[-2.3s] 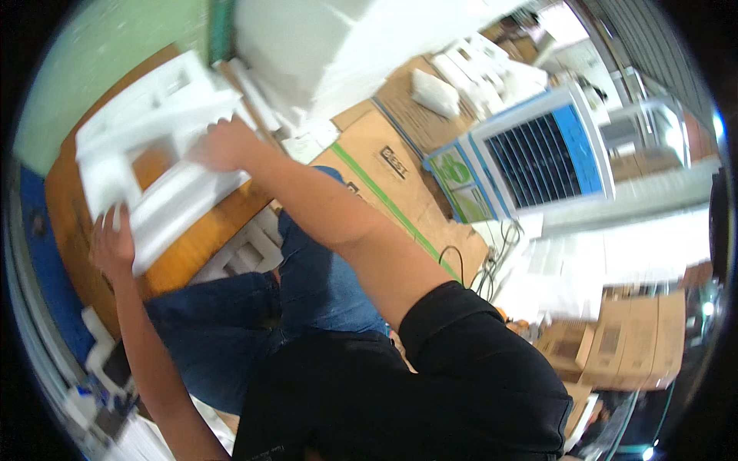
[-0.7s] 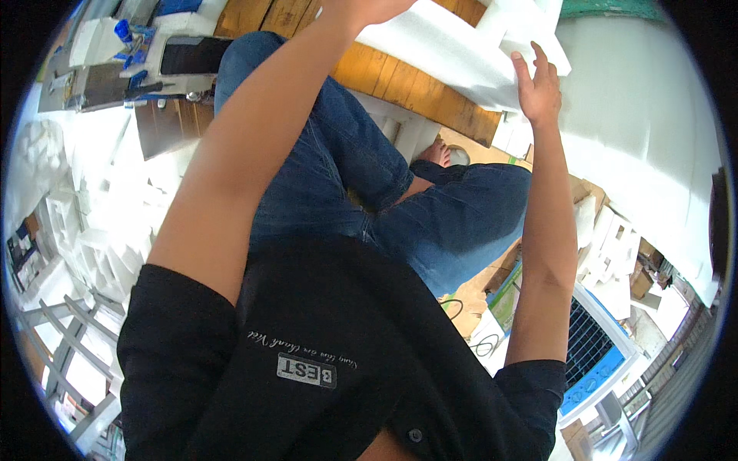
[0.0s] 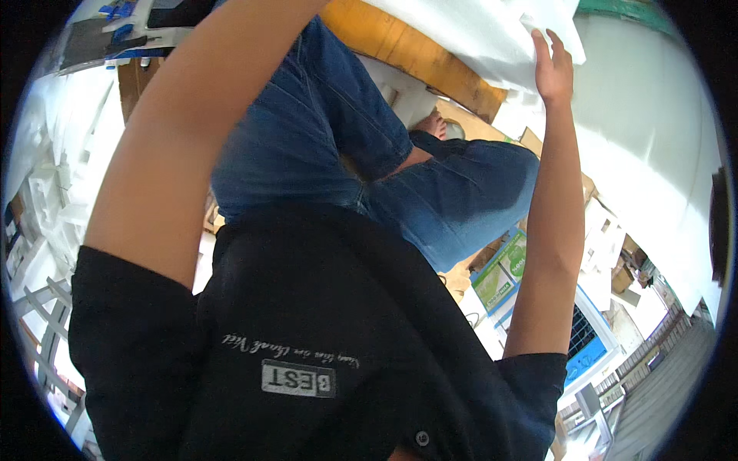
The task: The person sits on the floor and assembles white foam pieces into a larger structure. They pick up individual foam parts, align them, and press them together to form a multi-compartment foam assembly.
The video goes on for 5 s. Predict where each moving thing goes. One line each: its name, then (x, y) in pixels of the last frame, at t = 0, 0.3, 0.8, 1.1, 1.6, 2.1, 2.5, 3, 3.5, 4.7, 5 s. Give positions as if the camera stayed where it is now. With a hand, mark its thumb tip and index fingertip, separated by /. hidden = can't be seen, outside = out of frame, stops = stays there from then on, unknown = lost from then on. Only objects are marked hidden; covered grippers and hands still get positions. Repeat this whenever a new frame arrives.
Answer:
white foam frame with cut-out compartments: (496, 17) (496, 24) outside outside outside outside outside outside outside outside outside
right hand: (532, 33)/(548, 28) (533, 31)/(548, 26) (535, 33)/(550, 31) (536, 34)/(548, 32) (538, 37)/(546, 36) (533, 36)/(542, 36) (527, 31)/(538, 34) (560, 22)/(580, 19) (593, 80)/(604, 86) (628, 116)/(631, 124) (625, 112)/(629, 115)

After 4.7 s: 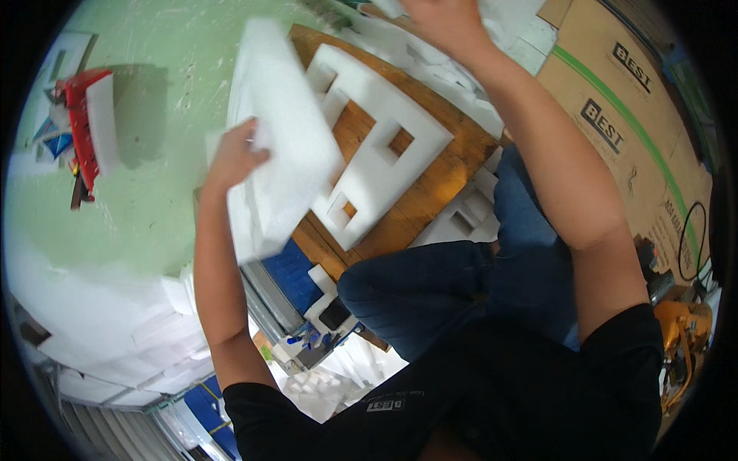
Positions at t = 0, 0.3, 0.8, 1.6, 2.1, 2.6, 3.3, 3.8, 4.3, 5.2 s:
white foam frame with cut-out compartments: (277, 144) (336, 147) (316, 157) (310, 200) (310, 200) (310, 200) (310, 200) (310, 200) (322, 170) (329, 125)
long white foam strip: (390, 6) outside (316, 55) (263, 268) (242, 302) (234, 309) (198, 249) (221, 226) (265, 148) (327, 209)
left hand: (259, 153)/(258, 125) (324, 211)/(340, 199) (334, 221)/(330, 195) (402, 285)/(386, 272) (401, 287)/(388, 276) (399, 283)/(389, 273) (399, 283)/(386, 273) (396, 285)/(384, 276) (349, 229)/(335, 222) (291, 238)/(290, 232)
right hand: outside outside (389, 75)/(379, 52) (291, 245)/(264, 250) (257, 281)/(238, 290) (243, 300)/(226, 300) (212, 240)/(222, 234) (247, 230)/(249, 195) (345, 156)/(324, 128) (378, 155)/(342, 158)

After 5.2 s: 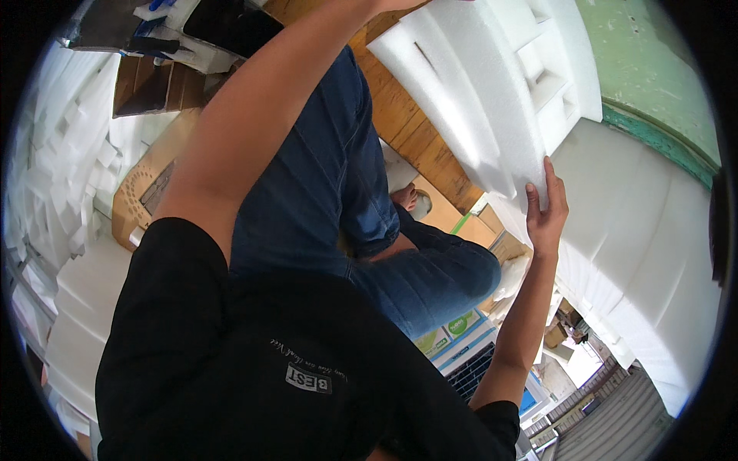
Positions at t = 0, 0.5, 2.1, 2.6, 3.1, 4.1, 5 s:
long white foam strip: (502, 92) (494, 89) (500, 112) (500, 125) (491, 122) (481, 113) (472, 119)
right hand: (532, 185)/(545, 157) (529, 180)/(542, 152) (518, 178)/(527, 150) (517, 177)/(525, 150) (511, 174)/(524, 148) (537, 141)/(533, 135) (536, 138)/(531, 132)

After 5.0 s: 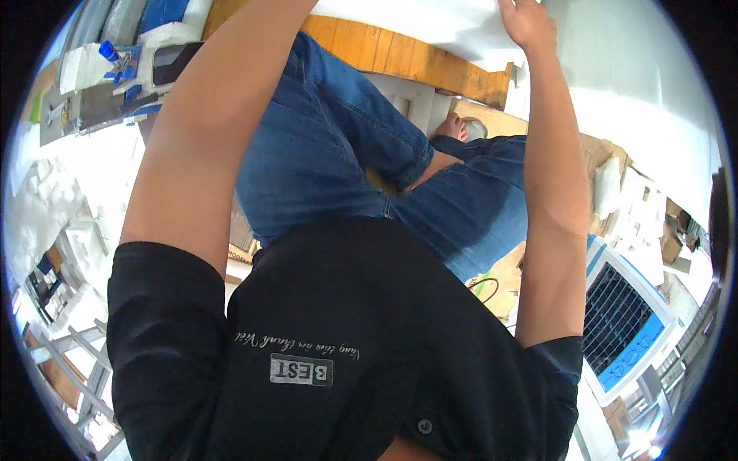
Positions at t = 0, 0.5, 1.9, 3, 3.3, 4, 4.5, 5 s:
white foam frame with cut-out compartments: (432, 21) (432, 21) (432, 21) (432, 21) (432, 21) outside outside outside
long white foam strip: (427, 7) (437, 9) outside (428, 1) outside outside outside outside
right hand: outside outside outside outside outside outside (549, 22)/(558, 17) (518, 107)/(507, 115)

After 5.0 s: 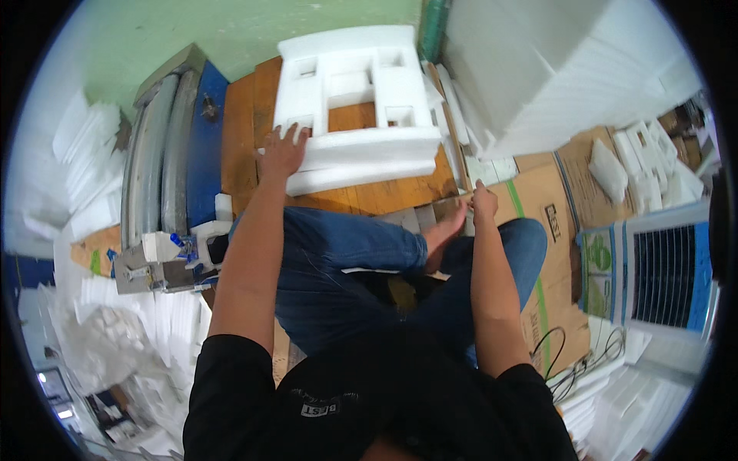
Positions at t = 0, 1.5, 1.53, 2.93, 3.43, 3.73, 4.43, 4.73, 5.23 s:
right hand: (476, 180)/(475, 191) (475, 178)/(459, 168) (471, 187)/(458, 169) (446, 232)/(442, 183) (448, 234)/(444, 183) (449, 235)/(445, 183) (451, 236)/(446, 183) (454, 231)/(445, 183) unknown

